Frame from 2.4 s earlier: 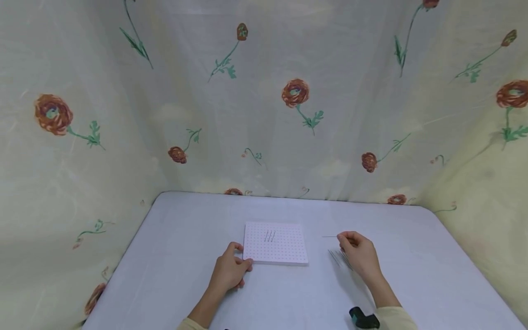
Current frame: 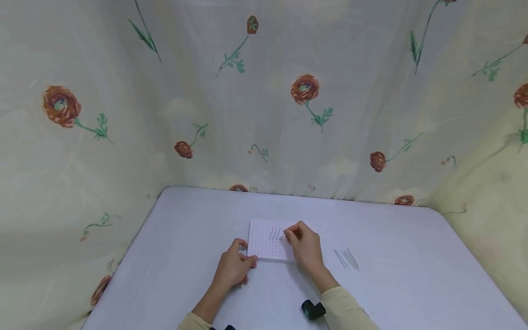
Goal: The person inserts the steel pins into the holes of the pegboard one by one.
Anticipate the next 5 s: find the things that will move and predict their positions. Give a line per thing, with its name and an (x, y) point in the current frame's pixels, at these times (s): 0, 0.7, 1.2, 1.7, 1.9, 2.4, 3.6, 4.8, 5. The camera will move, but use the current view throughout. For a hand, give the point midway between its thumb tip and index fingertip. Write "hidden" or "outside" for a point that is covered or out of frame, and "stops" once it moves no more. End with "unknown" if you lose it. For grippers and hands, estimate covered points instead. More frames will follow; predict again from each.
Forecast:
right hand: (291, 228) (287, 229) (286, 231) (328, 230) (347, 236) (362, 254) (361, 260) (362, 258) (366, 254)

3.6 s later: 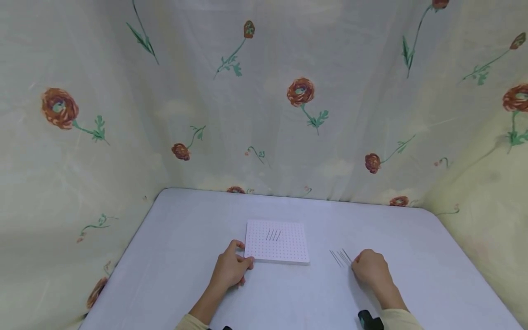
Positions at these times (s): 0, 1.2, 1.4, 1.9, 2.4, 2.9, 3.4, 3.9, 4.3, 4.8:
thin steel pin: (348, 257) (353, 254) (357, 251) (356, 249) (348, 247) (342, 244) (319, 244) (303, 240) (293, 236) (285, 235)
right hand: (357, 260) (358, 258) (362, 254) (360, 244) (358, 240) (347, 233) (324, 229) (308, 227) (300, 224) (293, 224)

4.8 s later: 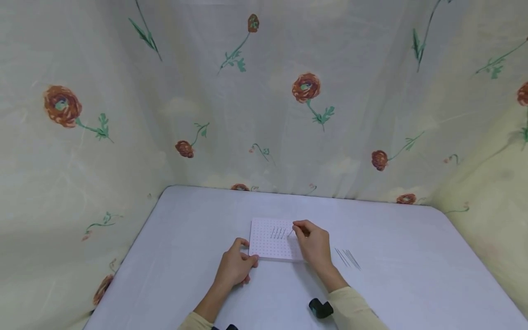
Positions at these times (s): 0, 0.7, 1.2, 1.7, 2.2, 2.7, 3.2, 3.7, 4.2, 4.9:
thin steel pin: (354, 258) (354, 258) (354, 258) (354, 258) (354, 258) (354, 256) (353, 256) (363, 244) (357, 244) (353, 245)
right hand: (298, 222) (293, 225) (296, 229) (339, 236) (360, 257) (361, 261) (359, 260) (366, 246) (360, 237) (358, 234)

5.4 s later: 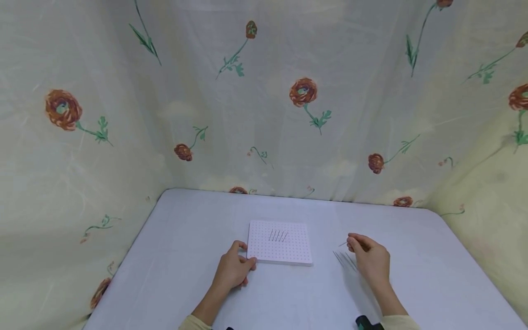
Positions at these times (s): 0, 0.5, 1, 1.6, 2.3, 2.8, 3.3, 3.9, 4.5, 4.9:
thin steel pin: (343, 244) (325, 237) (302, 237) (291, 238) stops
right hand: (349, 232) (332, 225) (309, 226) (298, 228) (293, 230) (291, 230) (290, 231) (334, 231) (359, 260) (358, 262)

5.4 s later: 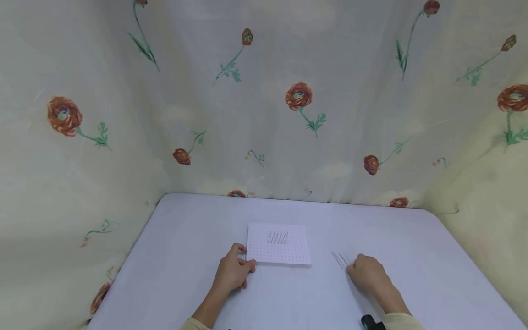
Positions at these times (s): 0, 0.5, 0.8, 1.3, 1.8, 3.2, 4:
thin steel pin: (349, 259) (347, 248) (339, 240) (333, 241) (328, 243) (293, 239) (288, 237)
right hand: (354, 263) (352, 247) (348, 238) (342, 235) (335, 232) (299, 228) (292, 230)

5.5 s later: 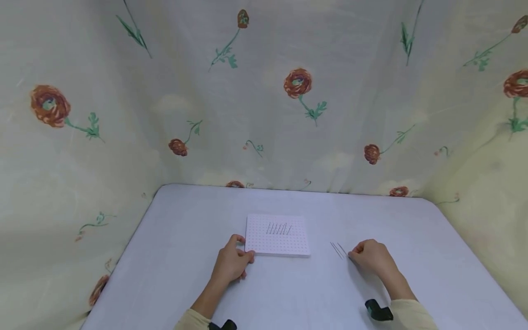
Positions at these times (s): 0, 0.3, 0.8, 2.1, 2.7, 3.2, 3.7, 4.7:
thin steel pin: (343, 250) (345, 252) (344, 252) (349, 242) (349, 239) (346, 245) (340, 244) (304, 233)
right hand: (352, 249) (355, 254) (355, 258) (357, 240) (357, 237) (352, 233) (344, 229) (312, 221)

